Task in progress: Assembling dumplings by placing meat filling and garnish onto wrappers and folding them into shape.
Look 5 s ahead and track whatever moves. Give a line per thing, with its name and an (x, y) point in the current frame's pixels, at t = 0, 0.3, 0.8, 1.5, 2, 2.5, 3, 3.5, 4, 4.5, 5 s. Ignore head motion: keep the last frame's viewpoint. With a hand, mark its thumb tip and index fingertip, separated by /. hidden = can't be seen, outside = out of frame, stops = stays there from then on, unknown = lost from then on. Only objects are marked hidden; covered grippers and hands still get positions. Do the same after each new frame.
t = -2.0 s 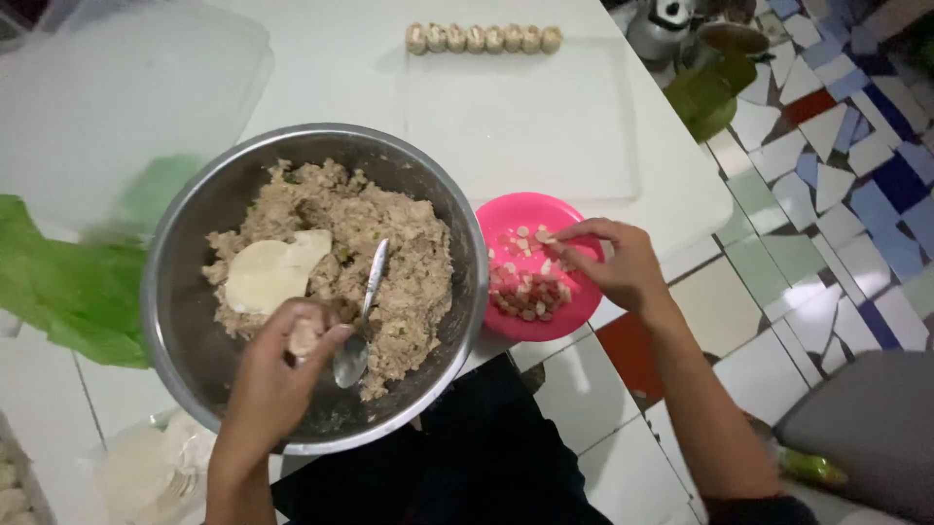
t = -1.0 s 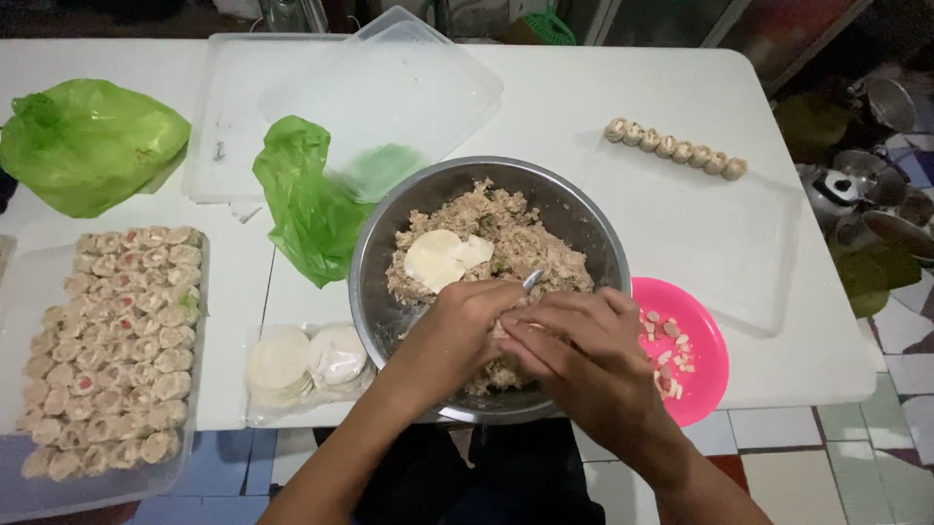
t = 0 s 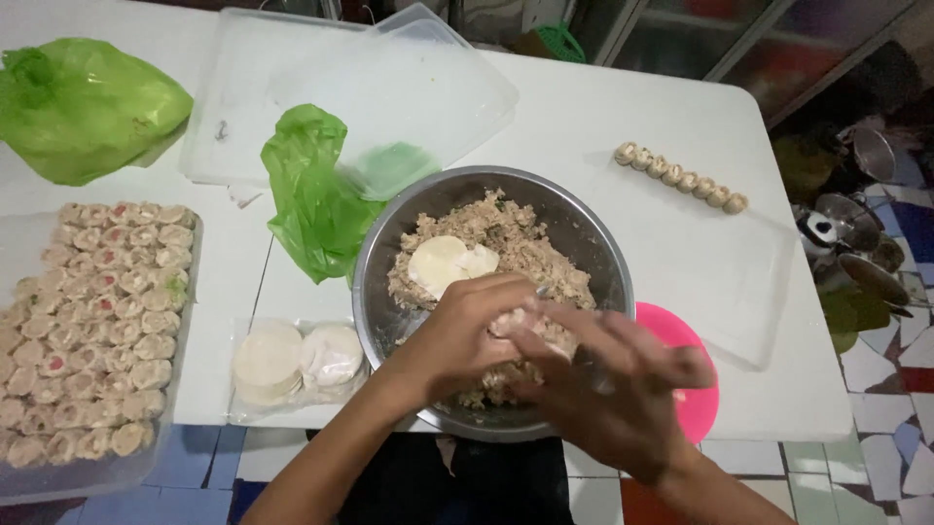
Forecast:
small open-topped dumpling: (508, 322) (456, 331) (464, 317) (486, 327) (781, 221) (759, 212) (754, 210) stops
round dumpling wrapper: (439, 262) (439, 262) (439, 262) (439, 262) (439, 262) (439, 262) (439, 262) (447, 265) (438, 251) (407, 254) (396, 235)
metal spoon: (497, 338) (497, 338) (497, 338) (497, 338) (497, 338) (497, 338) (497, 338) (497, 338) (490, 349) (438, 329) (436, 338)
left hand: (543, 340)/(538, 334) (517, 358)/(493, 351) (502, 334)/(469, 231) (455, 254)/(542, 238) (389, 355)/(418, 300) (367, 403)/(382, 344) (397, 391)/(401, 333) (436, 288)/(448, 261) (432, 243)/(429, 248) (415, 230)/(406, 260) (376, 220)/(399, 225)
right hand: (514, 363)/(522, 330) (549, 324)/(554, 351) (460, 354)/(464, 300) (482, 343)/(484, 302) (771, 228)/(780, 211) (750, 226)/(761, 202) (762, 218)/(770, 221) (626, 248)/(627, 222) (510, 327)/(515, 321) (471, 345)/(449, 313) (445, 346)/(438, 354)

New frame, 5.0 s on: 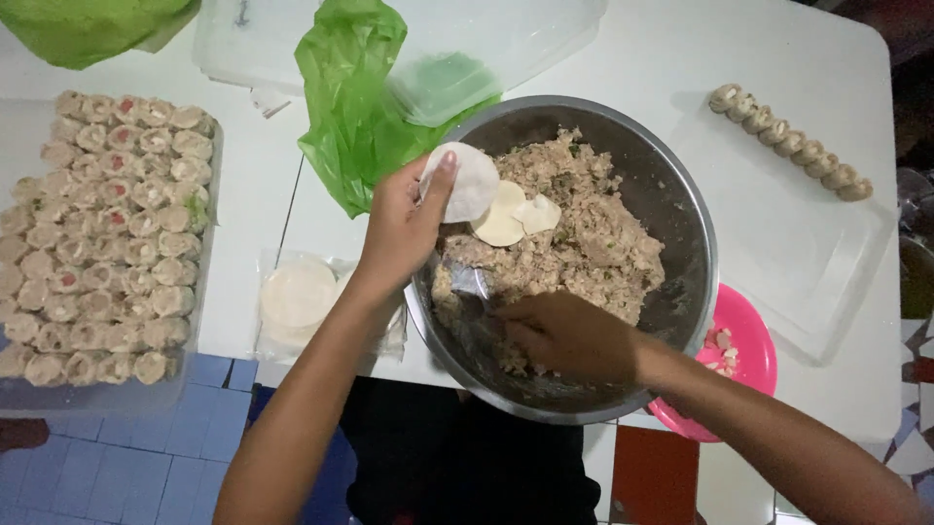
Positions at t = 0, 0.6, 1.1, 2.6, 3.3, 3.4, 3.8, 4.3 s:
round dumpling wrapper: (461, 182) (512, 254) (510, 211) (540, 257) (552, 268) (503, 250) (475, 275) (494, 272)
metal spoon: (490, 303) (578, 309) (621, 299) (673, 264) (674, 254) (686, 257) (597, 304) (590, 290)
left hand: (447, 165)/(469, 171) (535, 269)/(535, 264) (498, 221)/(521, 241) (564, 268)/(535, 248) (631, 301)/(609, 247) (591, 300)/(553, 258) (521, 295)/(504, 264) (551, 313)/(552, 241)
right hand: (508, 322)/(494, 324) (606, 333)/(579, 313) (653, 332)/(623, 313) (619, 304)/(608, 310) (629, 329)/(666, 330) (660, 316)/(696, 342) (658, 356)/(631, 325) (613, 332)/(646, 322)

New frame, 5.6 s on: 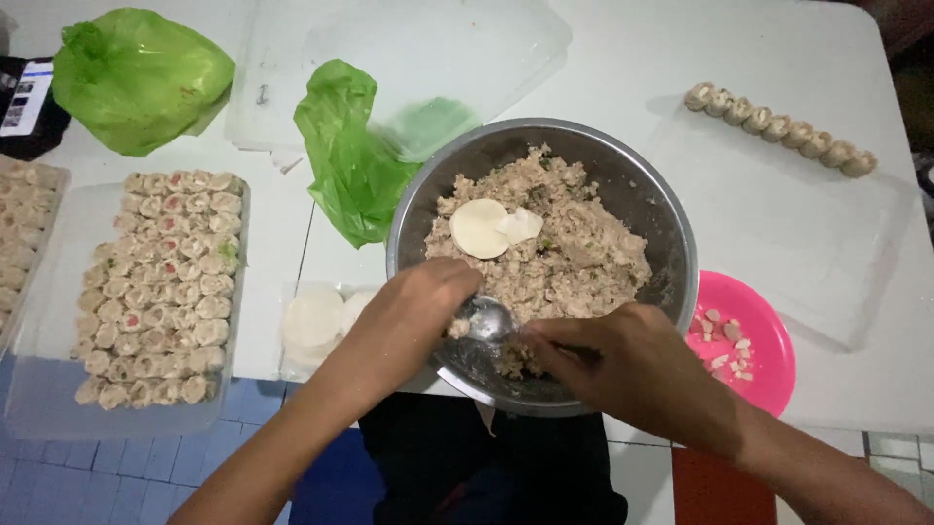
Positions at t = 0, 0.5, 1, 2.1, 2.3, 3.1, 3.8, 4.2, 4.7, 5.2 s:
round dumpling wrapper: (458, 325) (469, 292) (509, 281) (490, 308) (490, 322) (472, 318) (467, 273) (468, 273) (455, 290) (454, 294)
metal spoon: (522, 334) (595, 285) (615, 321) (545, 325) (547, 340) (544, 331) (534, 298) (528, 300) (503, 307) (503, 311)
left hand: (454, 306)/(469, 313) (495, 318)/(482, 301) (530, 312)/(516, 277) (522, 325)/(512, 300) (516, 333)/(529, 303) (502, 344)/(501, 295) (484, 303)/(484, 267) (487, 299)/(494, 259) (496, 310)/(474, 287) (497, 325)/(478, 290)
right hand: (534, 347)/(518, 339) (608, 309)/(613, 302) (654, 353)/(655, 352) (562, 336)/(591, 366) (579, 341)/(562, 340) (568, 349)/(578, 359) (550, 312)/(580, 339) (541, 312)/(577, 344) (510, 314)/(536, 333) (513, 321)/(528, 332)

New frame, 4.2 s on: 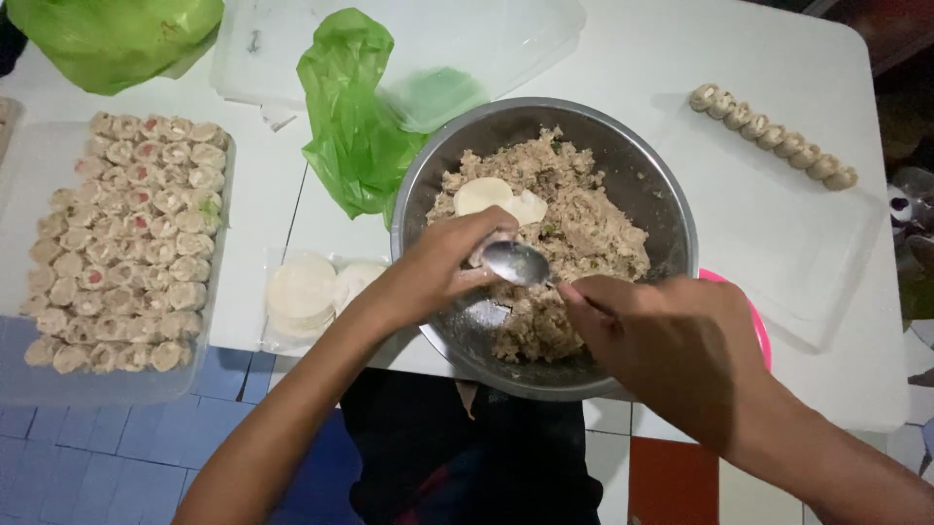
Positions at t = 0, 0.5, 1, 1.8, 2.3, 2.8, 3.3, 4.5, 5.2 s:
round dumpling wrapper: (486, 251) (473, 266) (471, 271) (470, 285) (445, 270) (471, 293) (481, 278) (474, 262) (485, 264)
metal spoon: (555, 281) (532, 287) (529, 290) (525, 305) (586, 292) (538, 308) (536, 295) (534, 278) (551, 279)
left hand: (503, 279)/(517, 237) (513, 290)/(493, 265) (513, 305)/(495, 269) (491, 295)/(501, 278) (483, 288)/(483, 261) (501, 320)/(499, 271) (527, 311)/(507, 274) (518, 282)/(494, 266) (514, 273)/(518, 263)
right hand: (570, 294)/(601, 328) (541, 293)/(561, 316) (541, 302)/(551, 314) (549, 317)/(541, 326) (607, 345)/(605, 337) (555, 320)/(581, 345) (548, 317)/(569, 324) (543, 290)/(566, 306) (571, 290)/(575, 316)

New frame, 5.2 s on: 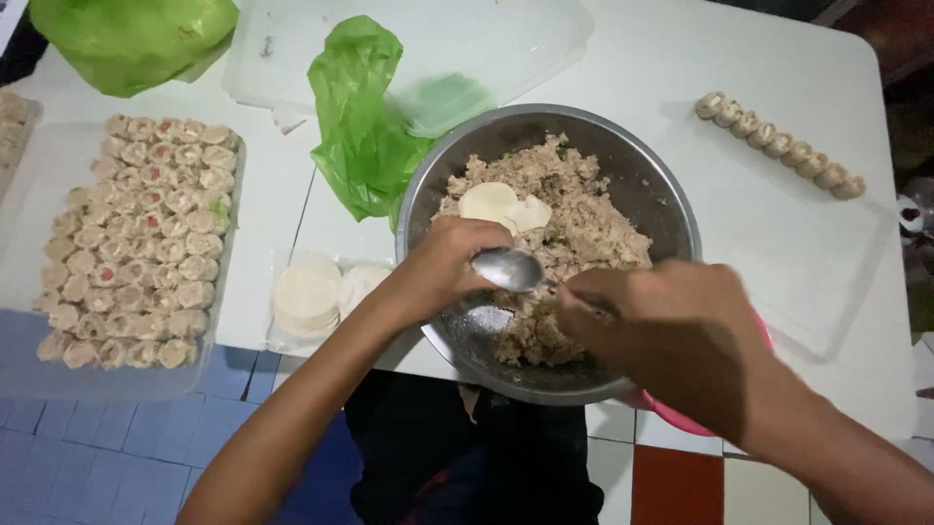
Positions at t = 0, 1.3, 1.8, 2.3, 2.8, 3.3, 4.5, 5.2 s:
round dumpling wrapper: (486, 267) (479, 240) (477, 277) (544, 266) (549, 300) (539, 311) (508, 298) (501, 302)
metal spoon: (550, 283) (531, 260) (584, 297) stops
left hand: (515, 276)/(519, 267) (523, 273)/(512, 233) (532, 322)/(509, 294) (568, 327)/(541, 187) (522, 246)/(588, 217) (591, 351)/(550, 335) (542, 307)/(517, 317) (539, 304)/(516, 318)
right hand: (570, 293)/(574, 320) (550, 276)/(557, 289) (612, 277)/(633, 259) (522, 288)/(542, 250) (542, 330)/(527, 279) (673, 341)/(706, 292) (738, 357)/(736, 358) (736, 387)/(727, 386)

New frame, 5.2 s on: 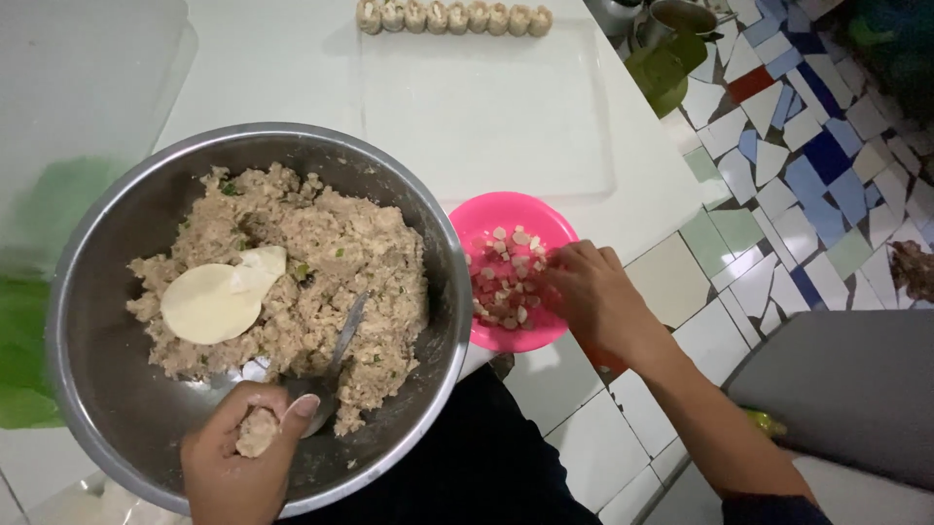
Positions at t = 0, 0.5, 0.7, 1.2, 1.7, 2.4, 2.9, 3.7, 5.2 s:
round dumpling wrapper: (257, 432) (263, 432) (266, 432) (266, 425) hidden hidden (197, 475) (145, 489) (564, 25)
left hand: (305, 393)/(291, 427) (311, 394)/(294, 424) (316, 397)/(296, 422) (339, 409)/(297, 412) (382, 393)/(365, 394) (328, 401)/(327, 402) (278, 440)/(238, 462) outside/(107, 378) unknown
right hand: (548, 291)/(543, 293) (530, 302)/(526, 281) (534, 298)/(530, 293) (547, 278)/(529, 285) (388, 412)/(375, 403) (293, 440)/(284, 385) outside/(204, 516) (202, 490)/(145, 435) (569, 39)/(561, 7)

